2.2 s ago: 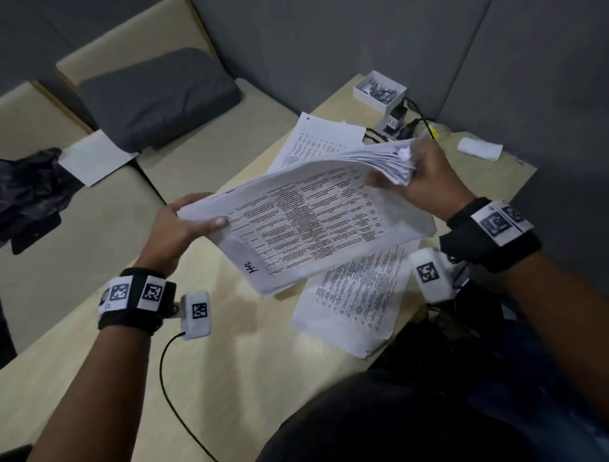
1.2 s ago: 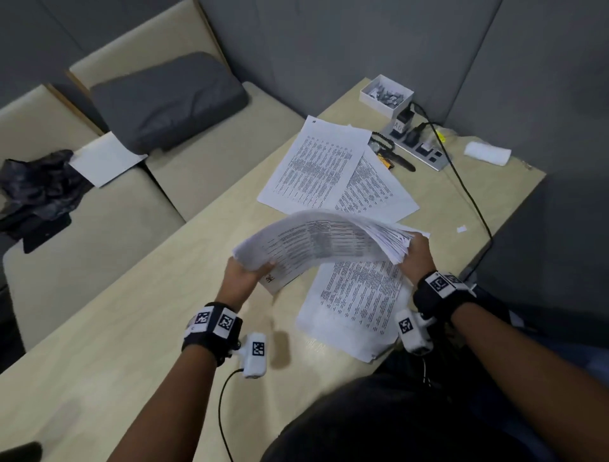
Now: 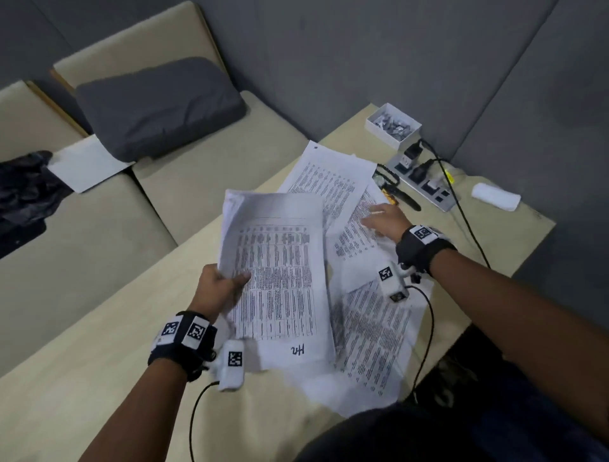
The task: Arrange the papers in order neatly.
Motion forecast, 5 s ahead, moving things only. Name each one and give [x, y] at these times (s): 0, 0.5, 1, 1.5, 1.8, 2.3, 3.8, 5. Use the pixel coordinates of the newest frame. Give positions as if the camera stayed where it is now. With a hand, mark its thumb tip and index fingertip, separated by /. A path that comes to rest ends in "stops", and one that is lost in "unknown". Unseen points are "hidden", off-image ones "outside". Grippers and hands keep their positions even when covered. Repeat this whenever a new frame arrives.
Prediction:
thick stack of printed papers: [276, 278] [269, 285] [254, 291] [266, 318] [253, 331] [237, 368] [287, 361] [283, 255]
pair of printed sheets: [338, 195] [316, 192] [344, 227] [335, 238] [312, 282] [294, 367] [285, 368] hidden
single printed sheet: [371, 343] [371, 343] [371, 343] [371, 343] [371, 343] [371, 343] [370, 244] [305, 231]
left hand: [249, 275]/[240, 285] [245, 290]/[238, 298] [230, 290]/[224, 298] [239, 323]/[232, 333] [242, 342]/[232, 353] [226, 336]/[234, 341] [257, 356]/[247, 361] [249, 292]/[242, 276]
right hand: [359, 221]/[366, 212] [333, 205]/[341, 212] [378, 225]/[391, 220] [361, 213]/[360, 205] [339, 228]/[330, 215] [337, 328]/[339, 324] [364, 260]/[369, 237] [323, 272]/[344, 228]

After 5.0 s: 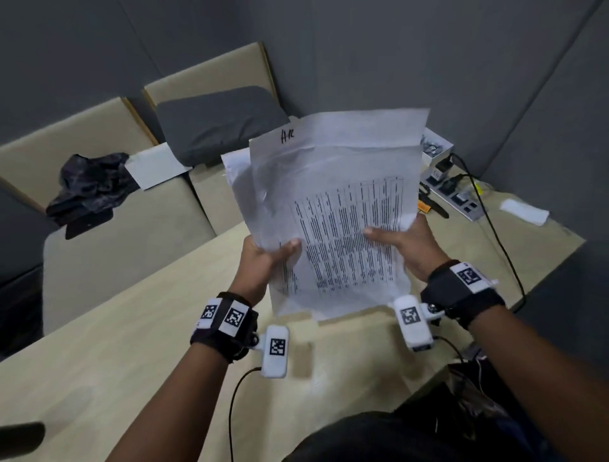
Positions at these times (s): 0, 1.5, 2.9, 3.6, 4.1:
thick stack of printed papers: [328, 217] [333, 250] [346, 266] [350, 266] [356, 270]
left hand: [298, 244]/[295, 229] [305, 242]/[291, 214] [310, 279]/[301, 269] [305, 275]/[292, 250] [344, 262]/[338, 254]
right hand: [361, 230]/[379, 207] [339, 206]/[344, 204] [395, 280]/[398, 262] [397, 285]/[403, 269] [395, 280]/[400, 274]

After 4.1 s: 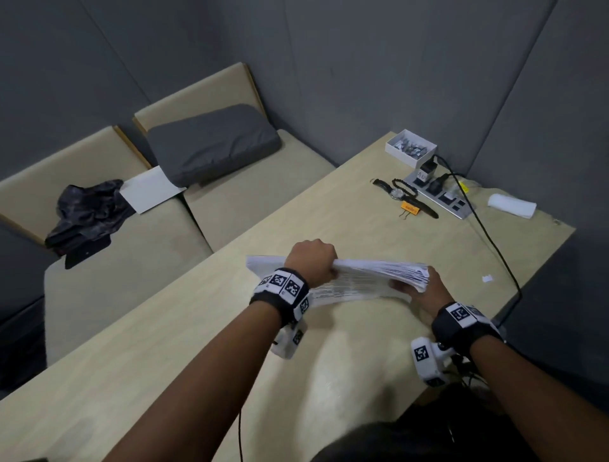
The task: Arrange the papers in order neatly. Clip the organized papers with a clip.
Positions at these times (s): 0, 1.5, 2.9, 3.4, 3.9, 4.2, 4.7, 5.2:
thick stack of printed papers: [347, 278] [326, 260] [282, 336] [251, 381] [185, 432] [179, 426] [189, 427] [183, 409]
orange and black binder clip: [409, 209] [409, 209] [397, 220] [284, 293] [175, 321] [162, 320] [183, 293] [210, 264]
left hand: [335, 271]/[328, 264] [296, 259]/[293, 248] [245, 320]/[241, 335] [214, 363]/[204, 382] [156, 401]/[144, 421] [147, 397]/[137, 410] [164, 407]/[141, 422] [153, 396]/[136, 412]
right hand: [386, 285]/[391, 278] [342, 270]/[353, 249] [403, 228]/[401, 221] [284, 279]/[279, 283] [165, 309]/[160, 318] [152, 314]/[148, 323] [210, 328]/[205, 334] [228, 271]/[218, 249]

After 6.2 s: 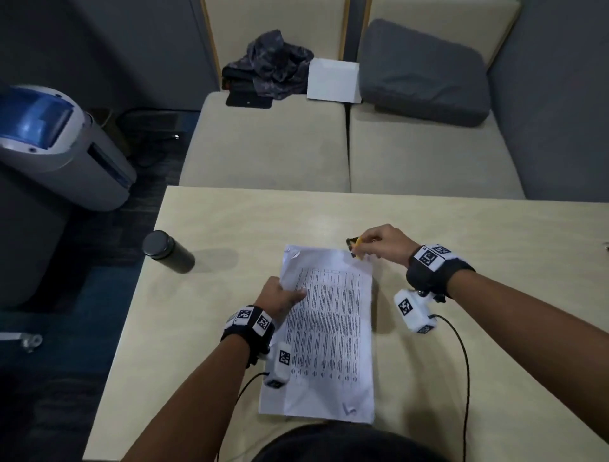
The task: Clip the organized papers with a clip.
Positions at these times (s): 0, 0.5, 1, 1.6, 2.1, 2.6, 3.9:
thick stack of printed papers: [324, 331] [314, 353] [315, 352] [316, 355] [314, 354] [313, 353] [315, 347]
orange and black binder clip: [355, 246] [371, 319] [370, 316] [328, 292] [324, 310] [324, 316] [322, 266]
left hand: [312, 293]/[295, 298] [296, 316]/[274, 318] [295, 315]/[274, 314] [297, 319]/[281, 324] [301, 315]/[282, 321] [301, 315]/[280, 321] [301, 316]/[280, 328]
right hand: [354, 250]/[357, 251] [401, 304]/[383, 291] [373, 313]/[379, 322] [351, 280]/[348, 270] [329, 327]/[326, 309] [319, 297]/[324, 296] [324, 259]/[326, 250]

